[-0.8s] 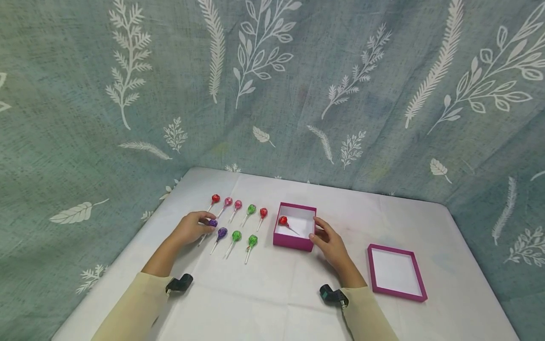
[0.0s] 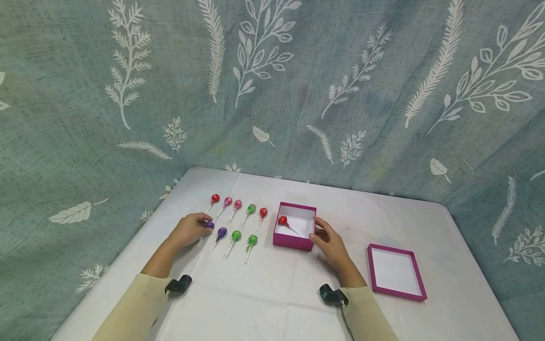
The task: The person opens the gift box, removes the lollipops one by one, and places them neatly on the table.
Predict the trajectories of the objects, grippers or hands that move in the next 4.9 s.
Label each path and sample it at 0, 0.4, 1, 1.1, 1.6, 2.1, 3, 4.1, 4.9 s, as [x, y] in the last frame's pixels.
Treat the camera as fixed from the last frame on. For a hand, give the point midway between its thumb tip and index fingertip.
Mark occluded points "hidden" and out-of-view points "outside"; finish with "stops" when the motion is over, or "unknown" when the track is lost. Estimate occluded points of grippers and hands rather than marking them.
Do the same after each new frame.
red lollipop: [284, 221] [284, 221] [284, 221] [284, 221] [284, 221] hidden hidden hidden [304, 212]
left hand: [203, 224] [208, 211] [250, 207] [257, 208] [280, 210] [287, 220] [288, 227] [292, 224] [296, 212]

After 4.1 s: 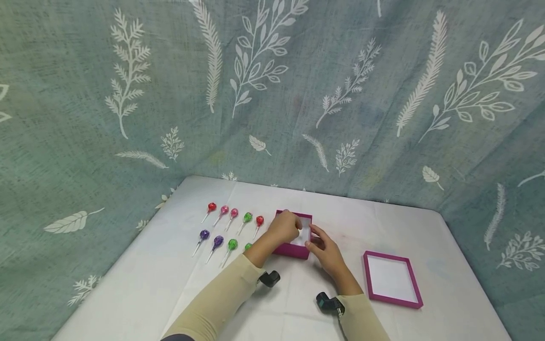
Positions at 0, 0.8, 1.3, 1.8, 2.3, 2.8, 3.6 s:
red lollipop: hidden [300, 219] [283, 217] [263, 215] [238, 215] [213, 216] [199, 223]
left hand: [288, 231] [292, 219] [276, 217] [256, 215] [231, 215] [206, 214] [193, 222]

